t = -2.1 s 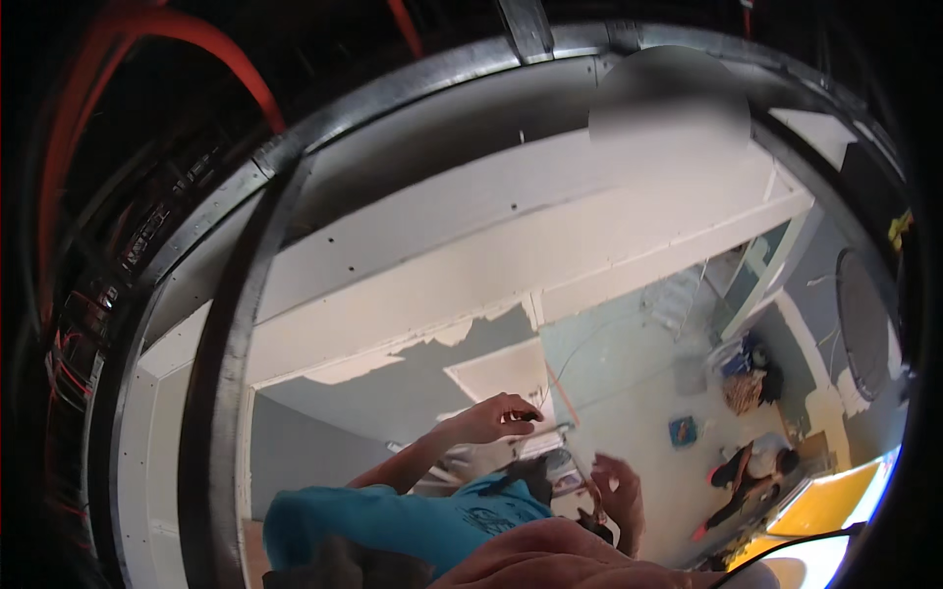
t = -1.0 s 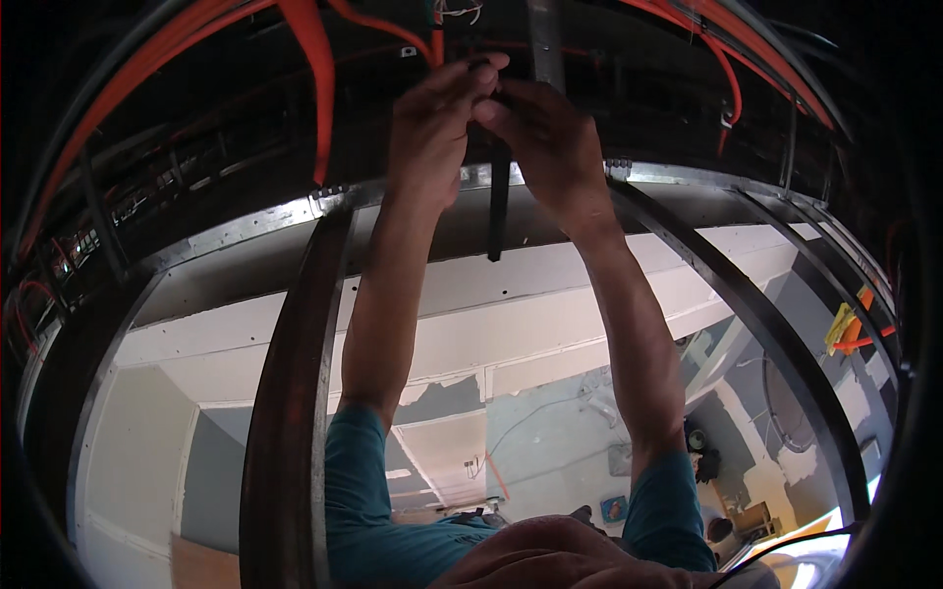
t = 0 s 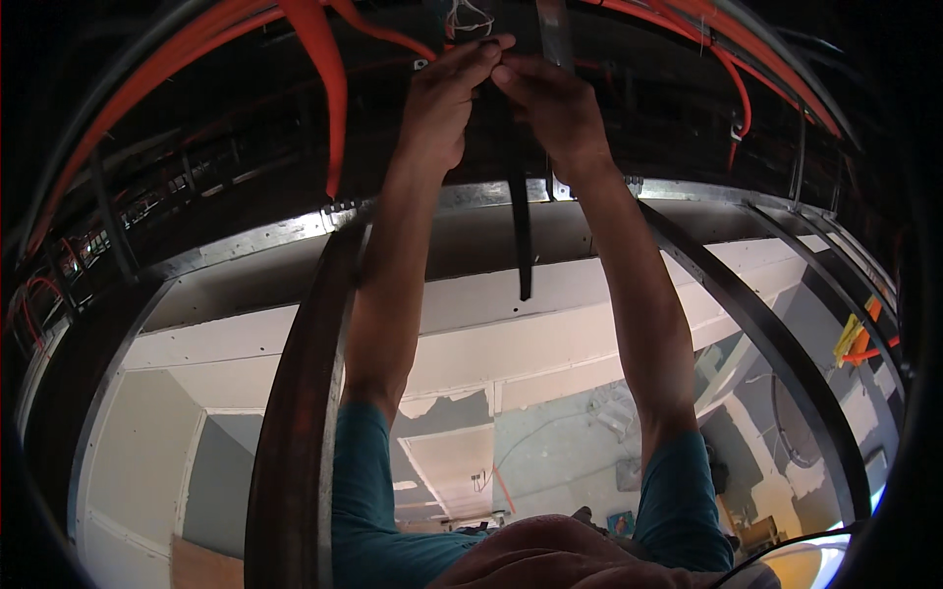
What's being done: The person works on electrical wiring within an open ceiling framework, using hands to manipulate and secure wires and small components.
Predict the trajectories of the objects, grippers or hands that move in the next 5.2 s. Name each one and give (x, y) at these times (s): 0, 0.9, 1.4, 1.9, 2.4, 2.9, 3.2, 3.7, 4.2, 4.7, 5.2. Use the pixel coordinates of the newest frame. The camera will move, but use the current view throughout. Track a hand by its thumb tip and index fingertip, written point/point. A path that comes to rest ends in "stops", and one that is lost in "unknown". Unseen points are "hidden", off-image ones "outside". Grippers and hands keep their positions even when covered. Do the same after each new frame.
black electrical tape strip: (517, 180) (536, 140) (493, 153) (516, 147) (517, 128) (514, 126) (510, 125) (507, 135) (509, 145) (515, 138) (489, 126)
left hand: (489, 48)/(504, 44) (448, 35)/outside (464, 9)/outside (477, 26)/(474, 8) (460, 30)/(469, 9) (458, 29)/(468, 15) (458, 31)/(472, 13) (480, 42)/(485, 21) (475, 44)/(479, 29) (469, 43)/(473, 23) (463, 47)/(475, 19)
right hand: (499, 72)/(499, 67) (495, 75)/(497, 64) (486, 84)/(477, 73) (498, 60)/(495, 57) (481, 27)/(481, 33) (475, 26)/(479, 39) (473, 22)/(476, 38) (483, 37)/(486, 43) (486, 50)/(489, 47) (479, 34)/(490, 32) (473, 29)/(485, 24)

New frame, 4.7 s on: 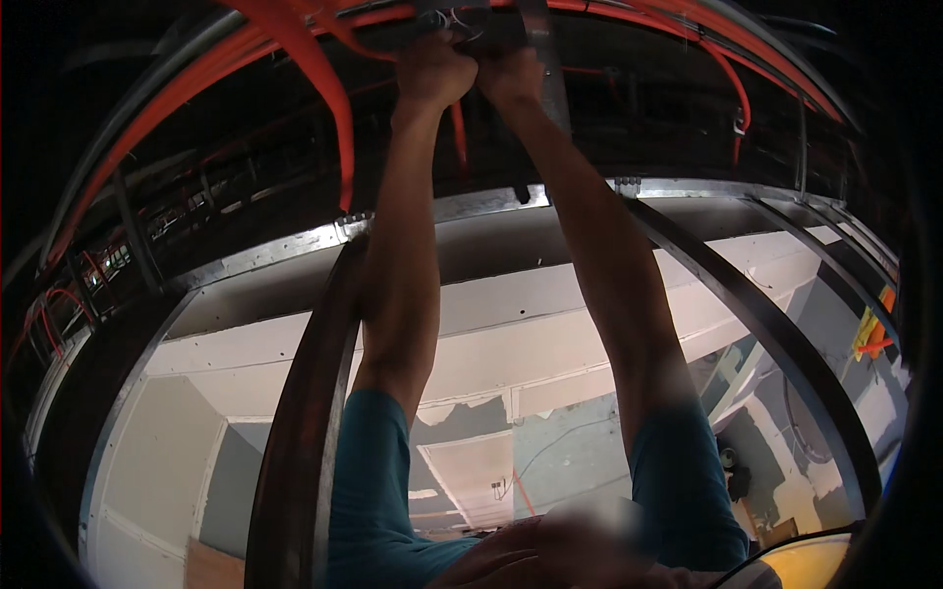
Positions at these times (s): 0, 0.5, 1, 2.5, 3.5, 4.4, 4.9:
black electrical tape strip: (514, 147) (489, 137) (481, 112) (497, 87) (515, 108) (478, 62) (482, 40)
left hand: (464, 59)/(467, 39) (458, 63)/(467, 36) (462, 37)/(459, 32) (432, 71)/(423, 51) (478, 56)/(479, 39) (467, 48)/(471, 19) (459, 45)/(461, 13)
right hand: (473, 49)/(484, 47) (467, 45)/(478, 39) (469, 39)/(485, 37) (564, 149)/(558, 124) (471, 58)/(484, 72) (461, 43)/(487, 48) (470, 34)/(489, 34)

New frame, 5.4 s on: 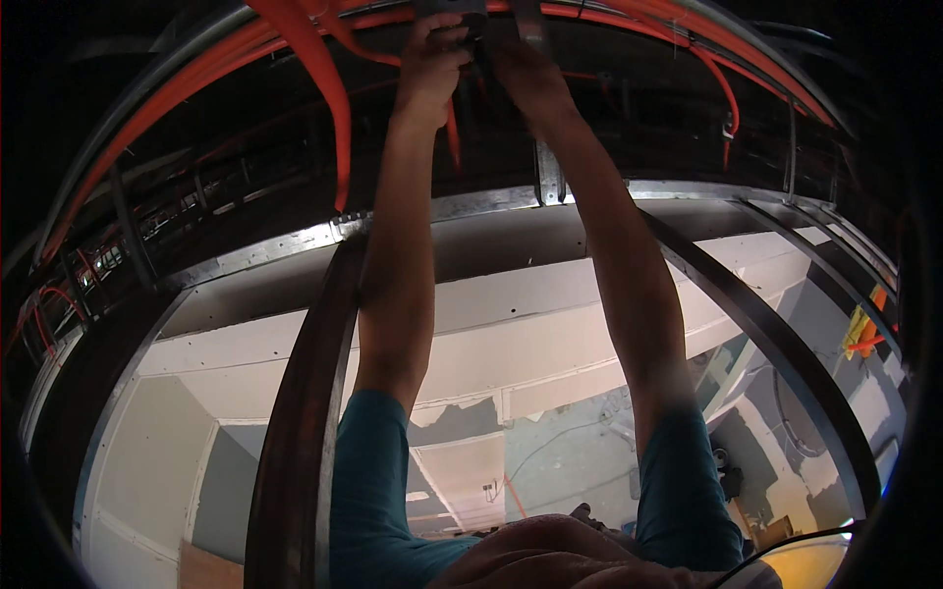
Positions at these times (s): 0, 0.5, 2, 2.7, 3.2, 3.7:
black electrical tape strip: (483, 62) (506, 77) (469, 64) (475, 66) (467, 68) (475, 53)
left hand: (469, 51)/(459, 20) (506, 93)/(529, 67) (445, 52)/(461, 32) (462, 55)/(474, 41) (443, 53)/(450, 27) (454, 38)/(440, 16)
right hand: (495, 57)/(495, 48) (542, 55)/(518, 46) (465, 41)/(467, 48) (481, 61)/(494, 76) (460, 57)/(475, 73) (467, 51)/(481, 46)

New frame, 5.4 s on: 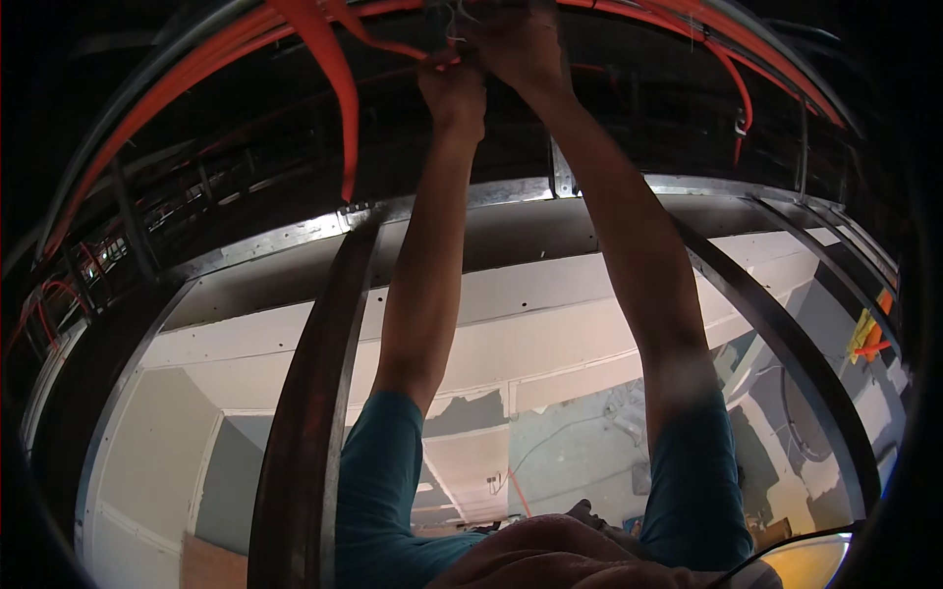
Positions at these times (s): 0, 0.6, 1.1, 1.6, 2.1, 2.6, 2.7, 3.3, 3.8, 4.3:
black electrical tape strip: (470, 53) (489, 52) (467, 69) (476, 76) (475, 65) (492, 67) (472, 59) (502, 59) (494, 66) (491, 54)
left hand: (471, 50)/(460, 45) (508, 72)/(475, 54) (481, 84)/(459, 77) (484, 96)/(460, 86) (466, 73)/(462, 77) (483, 64)/(487, 67) (455, 56)/(458, 60) (485, 57)/(482, 58) (482, 83)/(482, 73) (473, 53)/(486, 29)
right hand: (476, 22)/(499, 11) (496, 43)/(509, 35) (484, 45)/(501, 40) outside (489, 42)/(498, 40) (499, 42)/(503, 46) (473, 40)/(481, 45) (533, 84)/(535, 69) (492, 43)/(490, 48) (501, 63)/(507, 62)

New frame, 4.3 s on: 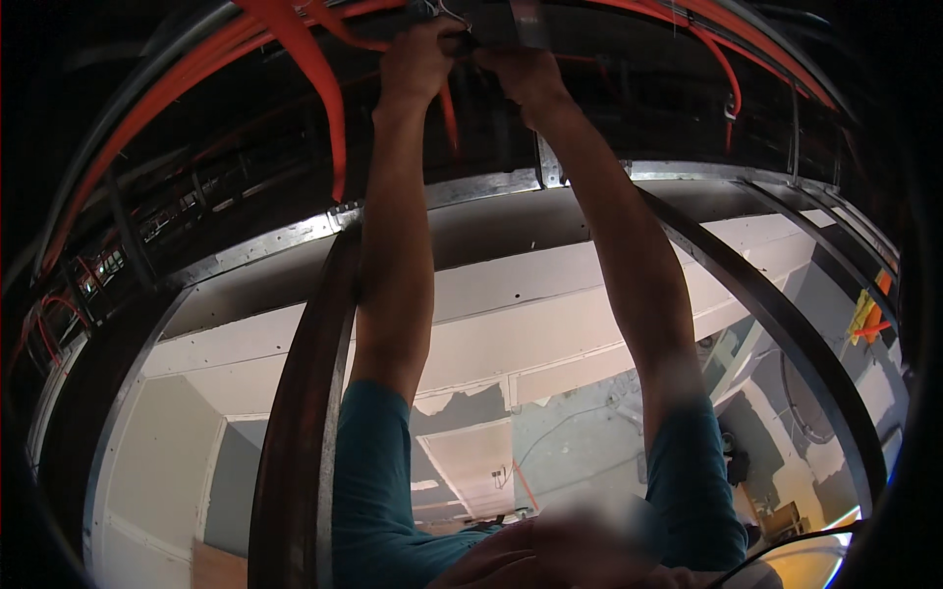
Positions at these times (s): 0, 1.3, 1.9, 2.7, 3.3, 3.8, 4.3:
black electrical tape strip: (469, 49) (472, 63) (463, 62) (474, 40) (487, 49) (477, 71) (463, 58)
left hand: (450, 48)/(462, 23) (453, 37)/(463, 26) (445, 44)/(458, 27) (464, 26)/(470, 15) (478, 54)/(497, 35) (441, 61)/(444, 35) (453, 39)/(462, 22)
right hand: (479, 56)/(485, 55) (471, 49)/(482, 56) (444, 47)/(473, 34) (464, 35)/(478, 33) (474, 52)/(466, 38) (503, 113)/(506, 113) (463, 36)/(468, 43)

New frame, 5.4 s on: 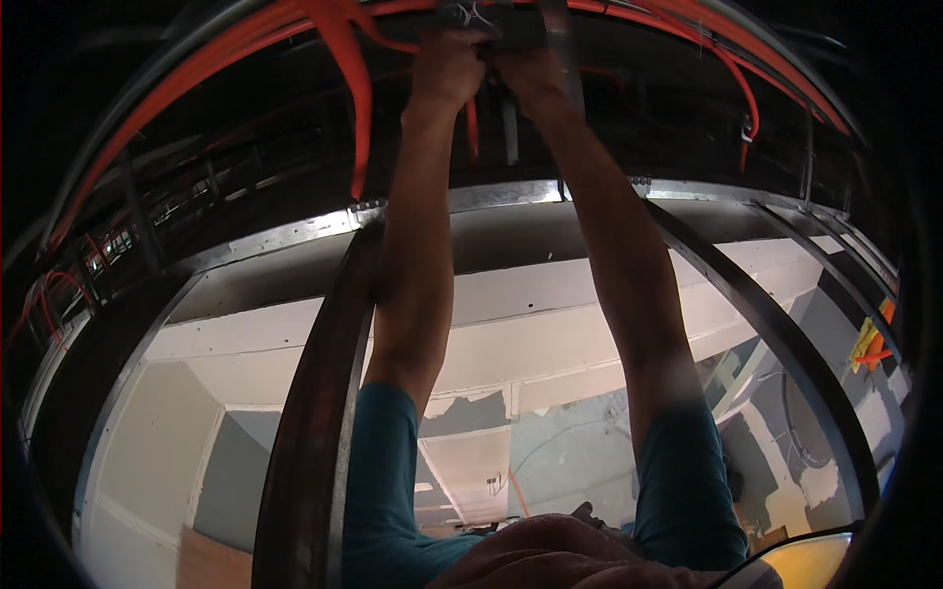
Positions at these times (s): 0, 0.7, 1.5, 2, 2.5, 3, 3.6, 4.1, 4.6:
black electrical tape strip: (507, 106) (486, 61) (514, 68) (492, 67) (474, 65) (488, 70) (485, 64) (477, 64) (483, 58)
left hand: (475, 56)/(491, 36) (474, 46)/(479, 31) (527, 127)/(566, 117) (448, 45)/(457, 23) (459, 46)/(475, 33) (465, 44)/(479, 33) (468, 44)/(481, 35) (462, 53)/(479, 34) (470, 46)/(483, 30)
right hand: (477, 56)/(494, 58) (475, 45)/(497, 52) (508, 41)/(486, 46) (544, 79)/(548, 69) (466, 49)/(481, 66) (488, 59)/(496, 62) (487, 56)/(498, 72) (470, 44)/(495, 48) (479, 48)/(495, 53)

